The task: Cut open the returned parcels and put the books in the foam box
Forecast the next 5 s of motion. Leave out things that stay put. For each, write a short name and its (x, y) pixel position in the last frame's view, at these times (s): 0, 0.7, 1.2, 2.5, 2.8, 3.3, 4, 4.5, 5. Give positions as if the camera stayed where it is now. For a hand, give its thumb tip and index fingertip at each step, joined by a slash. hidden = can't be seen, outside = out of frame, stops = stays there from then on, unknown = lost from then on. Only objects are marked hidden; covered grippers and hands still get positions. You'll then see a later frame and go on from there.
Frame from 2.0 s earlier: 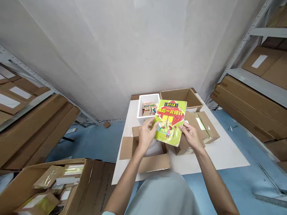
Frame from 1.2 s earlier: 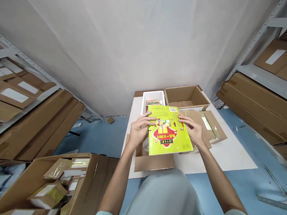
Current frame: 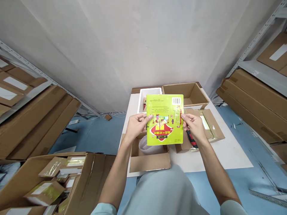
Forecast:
green picture book: (165, 119) (155, 103) (149, 110) stops
open cardboard box with foam wrap: (149, 152) (149, 152) (149, 152) (141, 186) outside outside hidden hidden hidden
red and black utility knife: (191, 139) (191, 139) (191, 139) (191, 139) (191, 139) (191, 139) (191, 139) (191, 139) (192, 132)
left hand: (155, 117)/(149, 121) (140, 104)/(136, 97) (131, 134)/(128, 130) (120, 172)/(128, 166) (157, 203)/(160, 186) outside outside (196, 171)/(193, 164) (177, 147)/(179, 142)
right hand: (181, 114)/(180, 120) (167, 102)/(168, 96) (165, 135)/(168, 130) (168, 209)/(165, 197) outside unknown

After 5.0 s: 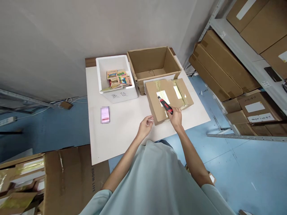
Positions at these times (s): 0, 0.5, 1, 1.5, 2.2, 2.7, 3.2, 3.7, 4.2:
red and black utility knife: (165, 105) (183, 93) stops
long taped cardboard parcel: (162, 100) (163, 100) (158, 102) (147, 119) (149, 118) (141, 118) (139, 116) (138, 114) (141, 120)
left hand: (152, 121)/(153, 116) (159, 116)/(154, 110) (158, 119)/(155, 118) (149, 138)/(144, 135) (129, 138)/(127, 128) (120, 128)/(116, 123) (124, 135)/(121, 132) (121, 131)/(112, 127) (114, 131)/(111, 127)
right hand: (169, 111)/(169, 107) (183, 98)/(184, 96) (163, 90)/(163, 89) (143, 113)/(139, 110) (164, 131)/(165, 129) (156, 114)/(160, 112) (160, 123)/(161, 122) (161, 119)/(162, 115) (164, 116)/(164, 112)

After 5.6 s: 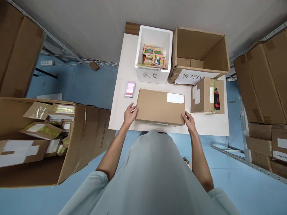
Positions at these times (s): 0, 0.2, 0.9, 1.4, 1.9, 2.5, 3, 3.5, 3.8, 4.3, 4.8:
long taped cardboard parcel: (161, 107) (159, 111) (163, 104) (163, 110) (172, 106) (161, 107) (149, 105) (164, 116) (163, 114) (157, 108) (161, 106)
left hand: (138, 108)/(138, 107) (134, 113)/(137, 112) (139, 105)/(138, 101) (140, 109)/(137, 106) (169, 118)/(165, 104) (138, 108)/(137, 106) (122, 106)/(121, 108) (143, 114)/(138, 114) (143, 113)/(139, 113) (144, 103)/(136, 99) (206, 112)/(205, 107)
right hand: (182, 114)/(181, 112) (183, 117)/(181, 115) (187, 109)/(190, 105) (186, 110)/(187, 109) (200, 109)/(197, 115) (183, 106)/(182, 110) (159, 103)/(162, 106) (187, 118)/(187, 119) (187, 117)/(187, 118) (191, 108)/(187, 108) (210, 102)/(214, 99)

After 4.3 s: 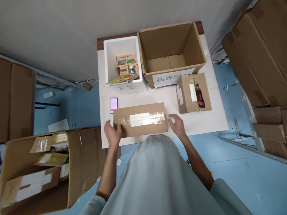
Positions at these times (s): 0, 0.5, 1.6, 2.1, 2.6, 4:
red and black utility knife: (200, 96) (196, 96) (173, 112) (171, 118) (128, 130) (124, 131)
long taped cardboard parcel: (140, 120) (140, 120) (143, 119) (145, 123) (139, 125) (139, 126)
left hand: (121, 122)/(114, 118) (191, 114)/(190, 107) (118, 126)/(114, 120) (117, 134)/(118, 126) stops
right hand: (170, 116)/(169, 115) (195, 101)/(200, 95) (170, 117)/(171, 115) (167, 124)/(171, 122) (124, 134)/(130, 128) (127, 135)/(125, 127)

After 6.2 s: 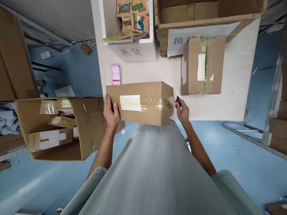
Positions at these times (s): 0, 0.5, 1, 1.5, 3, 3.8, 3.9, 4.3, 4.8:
red and black utility knife: (179, 102) (169, 104) (167, 99) (160, 98) (115, 125) (116, 138) (133, 132) (179, 112) (169, 107)
long taped cardboard parcel: (140, 103) (124, 104) (123, 104) (124, 102) (112, 108) (122, 107) (126, 106) (128, 104) (133, 102)
left hand: (116, 103)/(110, 94) (100, 109)/(100, 95) (107, 115)/(101, 100) (111, 114)/(111, 100) (106, 98)/(113, 91) (104, 97)/(113, 88) (105, 96)/(112, 86) (148, 108)/(152, 93) (160, 105)/(161, 91)
right hand: (178, 103)/(175, 100) (165, 105)/(166, 103) (159, 103)/(167, 99) (154, 101)/(162, 96) (112, 136)/(118, 120) (116, 146)/(121, 130) (127, 138)/(136, 126) (174, 116)/(175, 113) (169, 112)/(166, 100)

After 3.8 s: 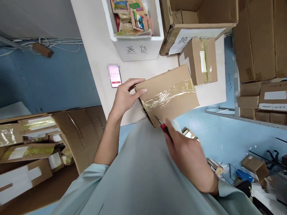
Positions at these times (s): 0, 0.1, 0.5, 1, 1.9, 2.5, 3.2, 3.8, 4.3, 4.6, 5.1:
red and black utility knife: (164, 128) (183, 115) (207, 94) (200, 90) (203, 103) (173, 94) (193, 96) (191, 105) (163, 102) (144, 100) (144, 99)
long taped cardboard parcel: (167, 96) (168, 95) (178, 89) (174, 90) (172, 92) (148, 105) (160, 94) (157, 96) (157, 96) (156, 94) (155, 93)
left hand: (149, 89)/(147, 81) (150, 88)/(146, 79) (192, 91)/(191, 79) (192, 91)/(190, 79) (189, 92)/(192, 78) (142, 119)/(131, 101) (136, 100)/(130, 90) (122, 75)/(117, 70) (126, 91)/(129, 83) (133, 99)/(134, 91) (132, 100)/(133, 90)
right hand: (169, 133)/(165, 119) (182, 120)/(181, 110) (207, 96)/(201, 96) (203, 93)/(195, 86) (209, 109)/(203, 101) (171, 89)/(171, 94) (191, 93)/(190, 97) (188, 102)/(189, 104) (161, 104)/(163, 101) (145, 101)/(147, 99) (151, 101)/(146, 97)

